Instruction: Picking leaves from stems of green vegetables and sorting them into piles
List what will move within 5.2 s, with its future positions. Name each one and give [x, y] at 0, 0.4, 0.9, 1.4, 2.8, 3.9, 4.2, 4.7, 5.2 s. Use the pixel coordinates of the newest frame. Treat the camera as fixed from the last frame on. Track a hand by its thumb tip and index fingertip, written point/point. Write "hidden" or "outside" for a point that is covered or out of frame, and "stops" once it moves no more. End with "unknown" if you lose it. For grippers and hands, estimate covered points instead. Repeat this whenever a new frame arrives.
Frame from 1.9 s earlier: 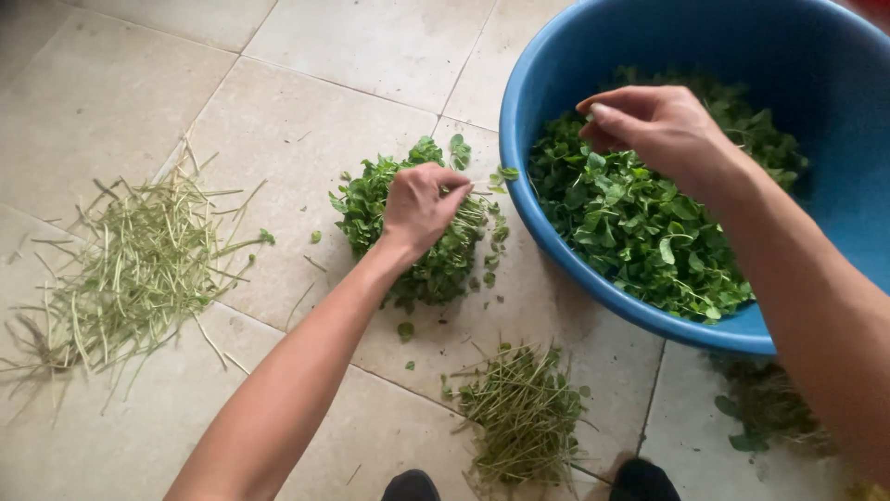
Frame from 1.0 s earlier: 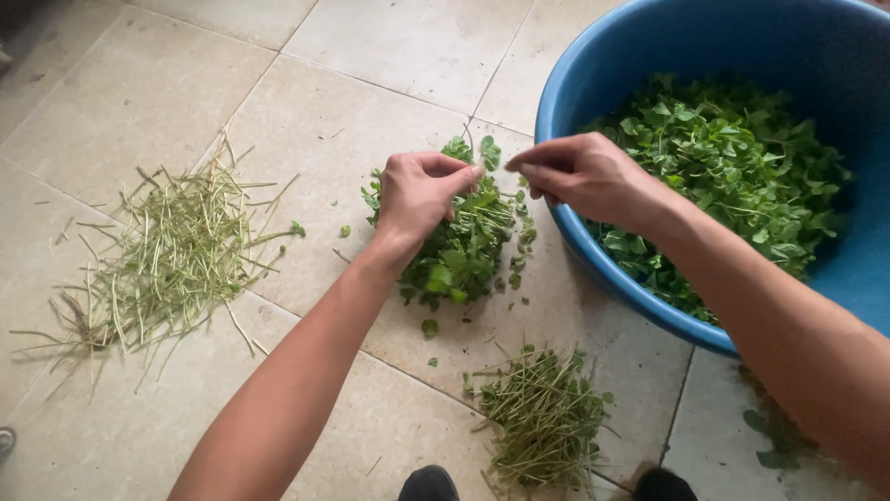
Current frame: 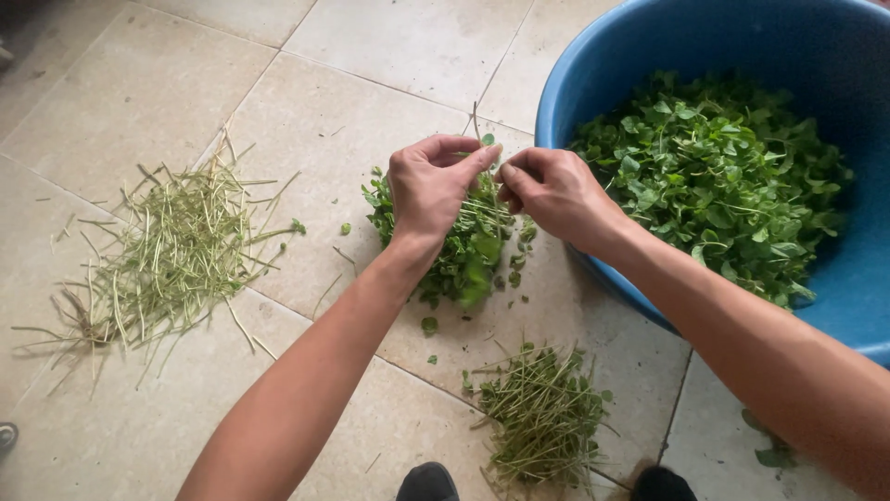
leafy green sprig: [488, 206] [493, 201] [474, 181] [463, 167] [512, 322] hidden hidden hidden hidden
leafy green sprig: hidden hidden hidden hidden hidden [491, 178] [495, 195] [458, 183] [466, 149]
handful of green leaves: hidden hidden [531, 153] [534, 203] [569, 151] [556, 140] [552, 152] [550, 177] [543, 177]
left hand: [493, 149]/[475, 141] [490, 149]/[472, 147] [460, 133]/[443, 134] [421, 106]/[406, 120] [535, 317]/[529, 307] [495, 167]/[502, 156] [507, 181]/[508, 169] [447, 140]/[439, 141] [435, 111]/[426, 118]
right hand: [500, 172]/[493, 188] [482, 185]/[482, 193] [529, 143]/[521, 150] [511, 209]/[509, 205] [583, 112]/[575, 135] [520, 130]/[517, 118] [515, 155]/[517, 161] [518, 184]/[512, 204] [518, 180]/[517, 193]

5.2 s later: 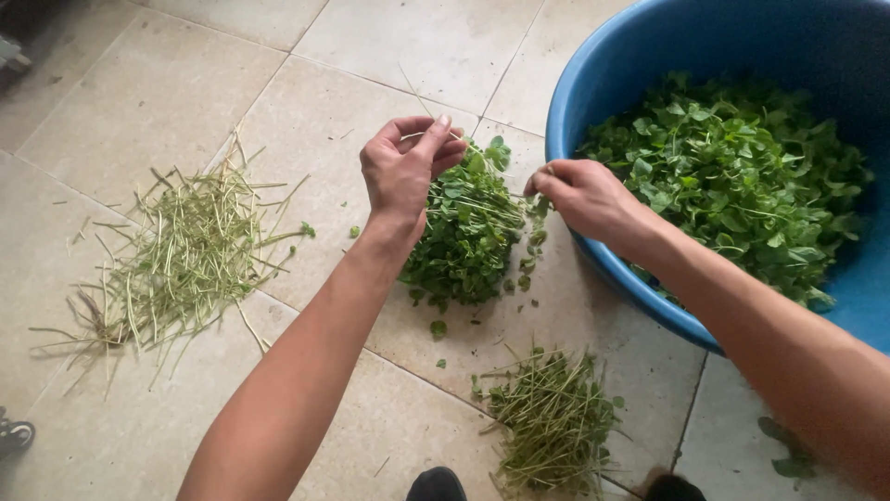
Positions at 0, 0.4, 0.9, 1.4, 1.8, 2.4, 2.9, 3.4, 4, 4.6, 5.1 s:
leafy green sprig: [473, 153] [499, 152] [488, 146] [544, 368] hidden hidden hidden hidden hidden hidden hidden
leafy green sprig: hidden hidden hidden hidden hidden [479, 164] [502, 158] [506, 272] hidden hidden hidden
leafy green sprig: hidden hidden hidden hidden hidden hidden hidden hidden hidden [454, 195] [478, 183]
handful of green leaves: [551, 181] [551, 173] [555, 159] [588, 175] [591, 181] [576, 187] [546, 186] [581, 174] [581, 178] [578, 185] [539, 180]
left hand: [442, 115]/[433, 123] [494, 138]/[483, 138] [499, 141]/[490, 142] [546, 369]/[539, 356] [473, 199]/[478, 207] [491, 141]/[486, 136] [490, 122]/[480, 123] [516, 273]/[520, 268] [468, 214]/[475, 218] [448, 177]/[453, 174] [481, 150]/[474, 137]
right hand: [526, 184]/[524, 196] [521, 171]/[510, 178] [534, 155]/[533, 170] [573, 141]/[565, 150] [571, 148]/[559, 157] [553, 165]/[540, 171] [520, 171]/[507, 178] [583, 125]/[574, 145] [562, 147]/[554, 163] [557, 157]/[550, 170] [511, 157]/[498, 169]

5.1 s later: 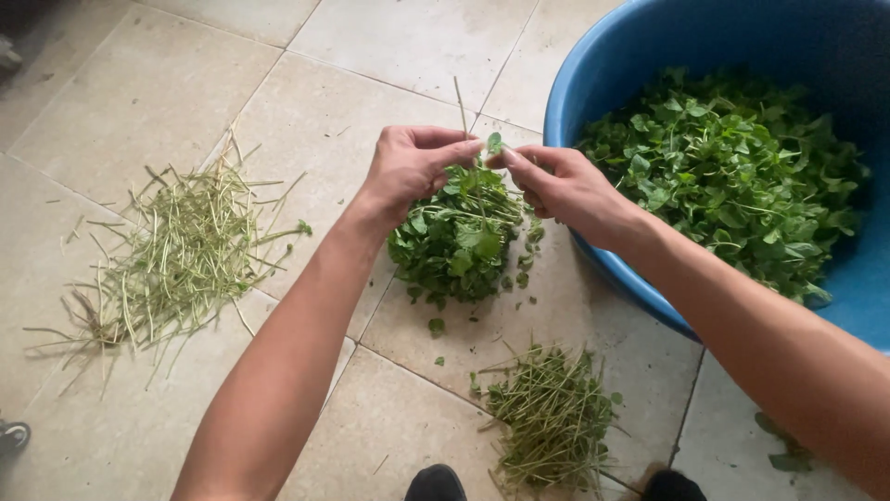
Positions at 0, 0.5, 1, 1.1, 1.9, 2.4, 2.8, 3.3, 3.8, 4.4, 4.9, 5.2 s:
leafy green sprig: [474, 181] [488, 179] [496, 187] [495, 187] [468, 168] [464, 157] [466, 145] [464, 139] [460, 146] hidden hidden hidden
leafy green sprig: hidden hidden hidden hidden hidden hidden hidden hidden hidden hidden [442, 190] [497, 170]
handful of green leaves: [535, 177] [526, 171] [532, 165] [526, 167] [558, 167] [547, 179] [553, 177] [553, 159] [565, 155] [580, 178] [575, 188] [551, 182]
left hand: [477, 147]/[470, 135] [497, 152]/[486, 141] [488, 147]/[473, 142] [490, 147]/[478, 144] [438, 118]/[425, 125] [429, 114]/[416, 125] [427, 111]/[416, 123] [447, 115]/[433, 124] [489, 150]/[476, 151] [458, 201]/[478, 200] [440, 185]/[443, 187] [501, 175]/[491, 171]
right hand: [508, 154]/[494, 166] [496, 178]/[496, 177] [497, 156]/[499, 187] [493, 175]/[493, 177] [532, 187]/[520, 177] [523, 186]/[513, 171] [524, 187]/[523, 178] [517, 157]/[514, 147] [560, 136]/[549, 145] [567, 137]/[562, 148] [543, 164]/[542, 173] [518, 172]/[513, 175]

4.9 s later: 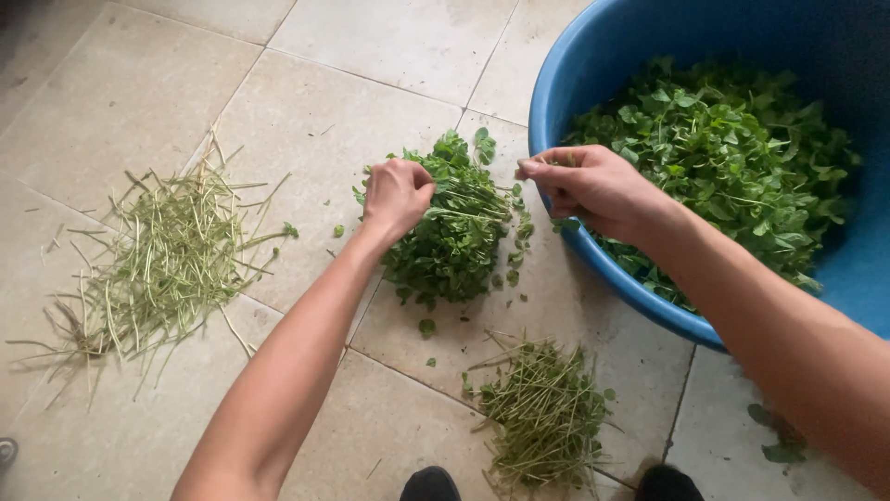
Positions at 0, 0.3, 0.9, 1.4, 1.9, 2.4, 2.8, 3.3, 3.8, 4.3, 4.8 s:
leafy green sprig: [428, 192] [481, 172] [470, 165] [481, 160] [494, 165] [527, 367] hidden hidden hidden hidden hidden
leafy green sprig: hidden hidden hidden hidden hidden hidden hidden [459, 193] [459, 219] [480, 205] [493, 193]
handful of green leaves: [559, 188] [535, 183] [529, 181] [526, 173] [528, 169] [557, 183] [555, 175] [552, 187] [538, 173] [522, 189] [523, 180]
left hand: [426, 187]/[429, 189] [484, 177]/[475, 172] [450, 136]/[449, 138] [469, 148]/[466, 145] [491, 165]/[495, 160] [523, 376]/[527, 371] [454, 219]/[455, 220] [465, 165]/[477, 158] [472, 180]/[480, 174] [476, 164]/[466, 161] [495, 158]/[479, 149]
right hand: [526, 165]/[526, 174] [501, 174]/[497, 177] [505, 177]/[498, 187] [511, 152]/[506, 163] [499, 169]/[496, 175] [545, 143]/[535, 155] [545, 136]/[538, 150] [527, 153]/[521, 162] [512, 166]/[512, 181] [484, 197]/[479, 196] [502, 181]/[499, 184]

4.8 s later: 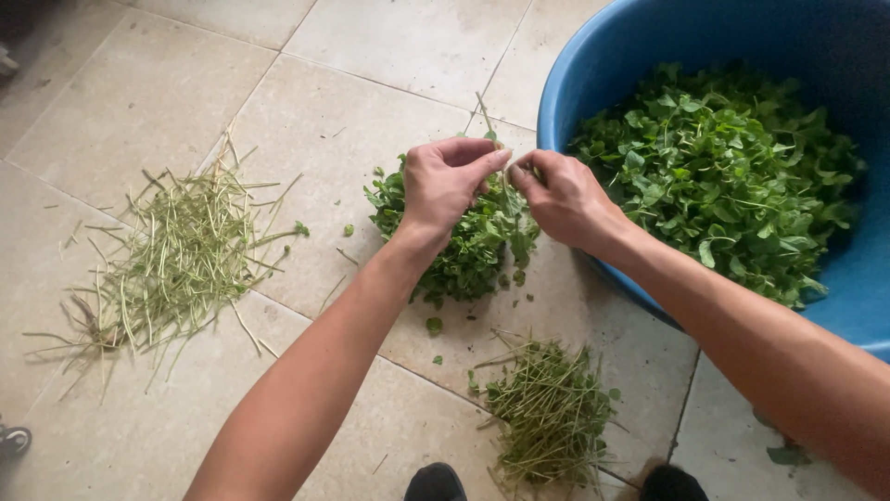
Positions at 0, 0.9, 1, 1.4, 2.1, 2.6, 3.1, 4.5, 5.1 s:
leafy green sprig: [503, 188] [495, 196] [497, 196] [461, 176] [469, 169] [474, 152] [477, 139] [503, 181] hidden
handful of green leaves: [533, 175] [528, 175] [530, 178] [552, 178] hidden hidden hidden hidden hidden
handful of green leaves: hidden hidden hidden hidden hidden hidden [544, 165] [588, 134] [597, 148]
left hand: [506, 152]/[490, 144] [495, 151]/[480, 147] [498, 152]/[480, 147] [447, 128]/[436, 125] [443, 113]/[434, 116] [446, 104]/[433, 117] [443, 100]/[430, 114] [527, 192]/[517, 189] [444, 214]/[449, 220]
right hand: [512, 177]/[509, 180] [503, 178]/[498, 178] [505, 178]/[498, 178] [526, 167]/[521, 170] [644, 146]/[648, 103] [527, 195]/[516, 187] [545, 173]/[545, 186] [587, 98]/[572, 116] [591, 110]/[578, 127]

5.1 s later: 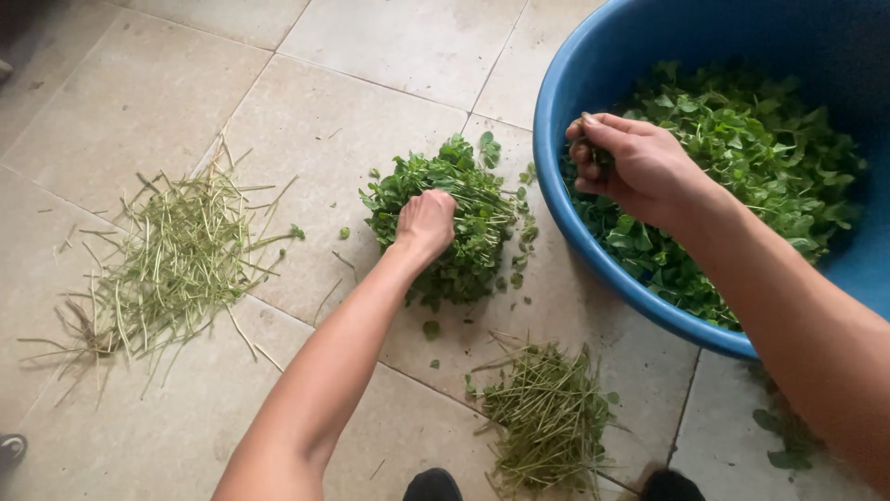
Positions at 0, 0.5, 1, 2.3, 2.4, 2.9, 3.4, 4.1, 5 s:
leafy green sprig: hidden [458, 197] [488, 204] [478, 184] [478, 184] [484, 185] [463, 175] [451, 161] [456, 140]
handful of green leaves: [592, 150] [569, 179] [546, 164] [535, 187] [530, 180] [522, 185] [549, 184] [539, 185] [539, 169]
left hand: [440, 216]/[446, 222] [461, 180]/[467, 177] [503, 200]/[503, 186] [483, 158]/[464, 157] [480, 157]/[464, 156] [488, 155]/[469, 151] [452, 144]/[441, 143] [441, 121]/[422, 129] [459, 122]/[442, 136]
right hand: [586, 112]/[572, 129] [550, 148]/[542, 169] [499, 155]/[503, 159] [520, 154]/[517, 175] [506, 169]/[504, 183] [499, 187]/[493, 187] [534, 152]/[527, 165] [516, 192]/[496, 174] [513, 168]/[500, 152]

